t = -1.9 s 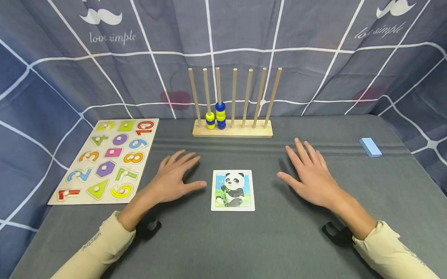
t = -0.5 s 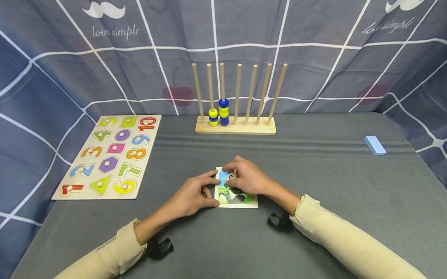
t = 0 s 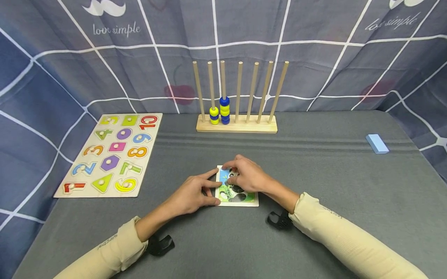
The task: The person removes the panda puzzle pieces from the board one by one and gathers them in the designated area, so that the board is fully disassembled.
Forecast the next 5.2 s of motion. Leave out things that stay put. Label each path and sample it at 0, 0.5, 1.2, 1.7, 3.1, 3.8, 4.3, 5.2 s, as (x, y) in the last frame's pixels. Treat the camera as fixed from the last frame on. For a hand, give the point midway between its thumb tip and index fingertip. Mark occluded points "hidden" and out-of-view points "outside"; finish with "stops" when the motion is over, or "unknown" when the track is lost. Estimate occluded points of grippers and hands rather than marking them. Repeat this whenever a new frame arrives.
blue sky corner puzzle piece: (224, 174) (224, 173) (225, 173) (225, 173) (230, 169) (264, 168) (269, 171) (271, 172)
right hand: (222, 176) (222, 176) (222, 173) (222, 175) (229, 168) (265, 168) (271, 171) (273, 171)

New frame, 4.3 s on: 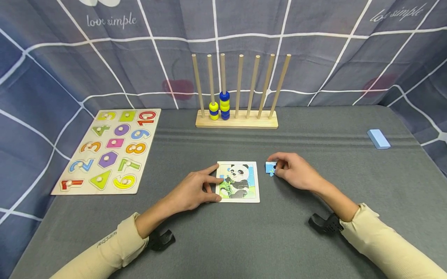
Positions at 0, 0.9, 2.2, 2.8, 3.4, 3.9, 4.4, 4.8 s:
right hand: (272, 168) (274, 167) (241, 169) (229, 173) (228, 175) (229, 173) (233, 169) (235, 168)

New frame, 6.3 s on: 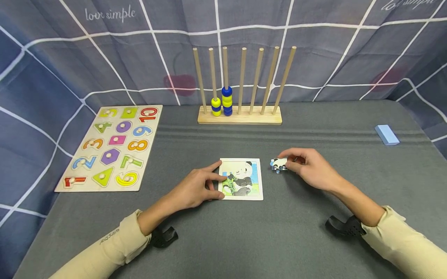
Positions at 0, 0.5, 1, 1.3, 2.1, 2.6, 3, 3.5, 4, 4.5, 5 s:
white panda forehead puzzle piece: (279, 163) (295, 164) (295, 164) (294, 164) (292, 165) (294, 164) stops
right hand: (282, 162) (297, 164) (296, 165) (295, 164) (293, 162) (278, 164) (256, 171) (246, 174) stops

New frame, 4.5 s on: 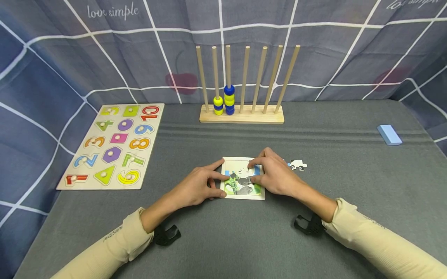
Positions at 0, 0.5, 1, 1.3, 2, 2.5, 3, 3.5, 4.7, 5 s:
corner puzzle piece with panda ear and sky: (256, 169) (255, 168) (255, 166) (255, 165) (256, 164) (278, 166) (309, 168) (320, 166) stops
right hand: (248, 175) (248, 173) (253, 165) (252, 166) (256, 164) (278, 166) (309, 166) (321, 165) stops

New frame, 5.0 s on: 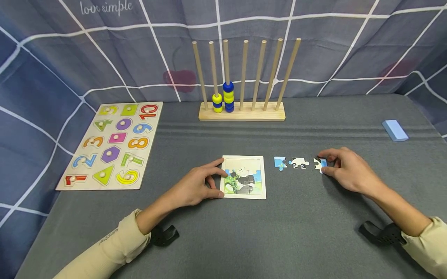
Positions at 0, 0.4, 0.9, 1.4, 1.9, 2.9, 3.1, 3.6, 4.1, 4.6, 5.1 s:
edge puzzle piece with green bamboo and sky: (233, 177) (233, 177) (233, 177) (233, 177) (233, 177) (232, 176) (232, 176) (232, 176) (232, 175) (238, 176) (264, 181)
right hand: (320, 162) (308, 161) (261, 172) (236, 177) (234, 179) (232, 178) (232, 178) (234, 177) (234, 175) (243, 175) (270, 181)

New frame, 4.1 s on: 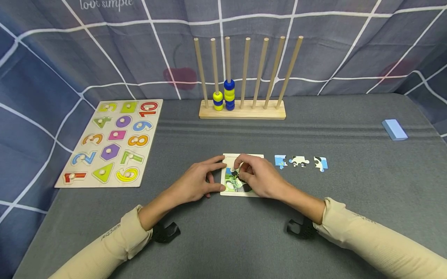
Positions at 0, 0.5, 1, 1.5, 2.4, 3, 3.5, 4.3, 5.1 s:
edge puzzle piece with green bamboo and sky: (233, 174) (239, 174) (265, 180) (283, 178) (284, 178) (284, 177) (286, 177) stops
right hand: (235, 173) (244, 174) (271, 180) (289, 178) (286, 179) (286, 178) (260, 174) (242, 175) (242, 174)

